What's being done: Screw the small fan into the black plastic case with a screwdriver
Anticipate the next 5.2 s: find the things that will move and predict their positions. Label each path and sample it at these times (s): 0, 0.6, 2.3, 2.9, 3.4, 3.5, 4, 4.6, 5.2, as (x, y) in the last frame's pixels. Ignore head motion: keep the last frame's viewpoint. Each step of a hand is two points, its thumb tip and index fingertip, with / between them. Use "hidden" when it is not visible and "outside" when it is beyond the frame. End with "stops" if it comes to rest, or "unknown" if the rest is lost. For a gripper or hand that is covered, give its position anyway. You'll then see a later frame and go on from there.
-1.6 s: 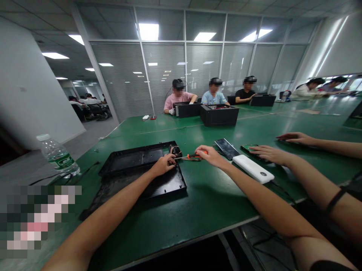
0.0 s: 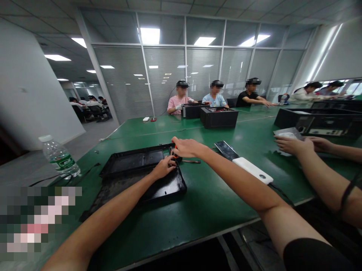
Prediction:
orange-handled screwdriver: (174, 148) (185, 155) (194, 157) (187, 198) (186, 198) (186, 198) (186, 195) (185, 195) (189, 153)
black plastic case panel with coloured wires: (141, 160) (141, 160) (129, 183) (133, 194) (132, 193) (132, 193) (135, 190) (134, 190) (131, 193)
left hand: (175, 168)/(176, 158) (175, 165)/(176, 156) (146, 200)/(144, 198) (146, 187)/(150, 185) (138, 178)/(141, 182) (146, 173)/(149, 174) (174, 167)/(176, 168) (174, 168)/(175, 170) (172, 169)/(175, 163)
right hand: (171, 150)/(175, 145) (186, 151)/(191, 152) (196, 157)/(195, 156) (186, 200)/(187, 190) (185, 199)/(187, 190) (184, 199)/(187, 190) (184, 198)/(186, 188) (184, 197)/(186, 188) (194, 158)/(189, 149)

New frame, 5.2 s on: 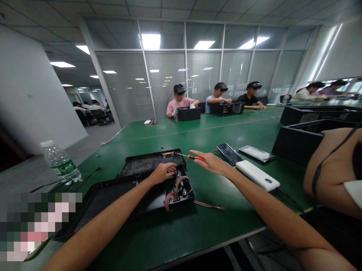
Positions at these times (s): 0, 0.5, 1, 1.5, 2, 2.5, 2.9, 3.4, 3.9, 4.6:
orange-handled screwdriver: (191, 157) (191, 162) (190, 164) (189, 164) (178, 162) (182, 163) (189, 149) (184, 203) (191, 217) (188, 173)
black plastic case panel with coloured wires: (133, 200) (133, 200) (133, 200) (133, 200) (133, 200) (133, 200) (133, 200) (136, 199) (137, 201) (147, 157)
black plastic case panel with tan patch: (153, 163) (153, 163) (153, 163) (153, 163) (153, 163) (153, 163) (153, 163) (153, 163) (153, 163) (142, 177)
left hand: (175, 174)/(177, 168) (175, 172)/(176, 168) (175, 172)/(177, 169) (175, 173)/(177, 170) (174, 174)/(177, 172) (173, 173)/(176, 172) (173, 169)/(175, 170) (147, 179)/(149, 179) (150, 173)/(153, 172) (130, 196)/(133, 192)
right hand: (197, 163)/(192, 153) (195, 160)/(195, 160) (194, 163)/(193, 162) (193, 164)/(193, 163) (178, 156)/(179, 151) (183, 159)/(189, 158) (200, 154)/(201, 157) (183, 202)/(181, 196) (185, 214)/(189, 206) (184, 170)/(184, 166)

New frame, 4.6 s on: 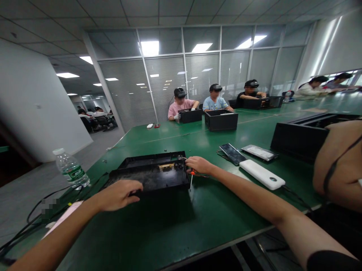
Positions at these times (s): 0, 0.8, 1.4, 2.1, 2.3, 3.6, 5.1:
orange-handled screwdriver: (192, 175) (197, 218) (197, 199) (197, 201) (198, 201) hidden (196, 164)
black plastic case panel with tan patch: (148, 180) (151, 197) (155, 188) (150, 193) stops
left hand: (138, 199)/(140, 195) (146, 217)/(154, 191) (161, 178)/(159, 167) (182, 175)/(181, 176) (182, 167)/(183, 168) (184, 172)/(185, 175) (183, 171)/(185, 170)
right hand: (188, 172)/(188, 168) (192, 213)/(195, 204) (192, 197)/(194, 191) stops

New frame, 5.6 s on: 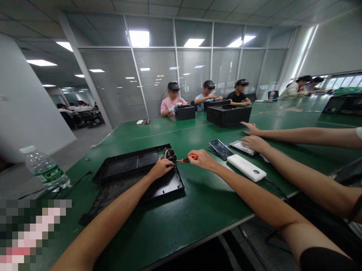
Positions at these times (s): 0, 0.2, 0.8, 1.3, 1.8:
orange-handled screwdriver: (185, 160) (180, 156) (175, 154) (177, 154) (186, 172)
left hand: (172, 167)/(174, 167) (172, 167)/(174, 165) (171, 167)/(173, 155) (171, 165)/(173, 155) (158, 166)/(163, 162)
right hand: (190, 159)/(188, 158) (181, 153)/(181, 148) (170, 151)/(174, 147) (179, 150)/(185, 149) (187, 174)/(183, 168)

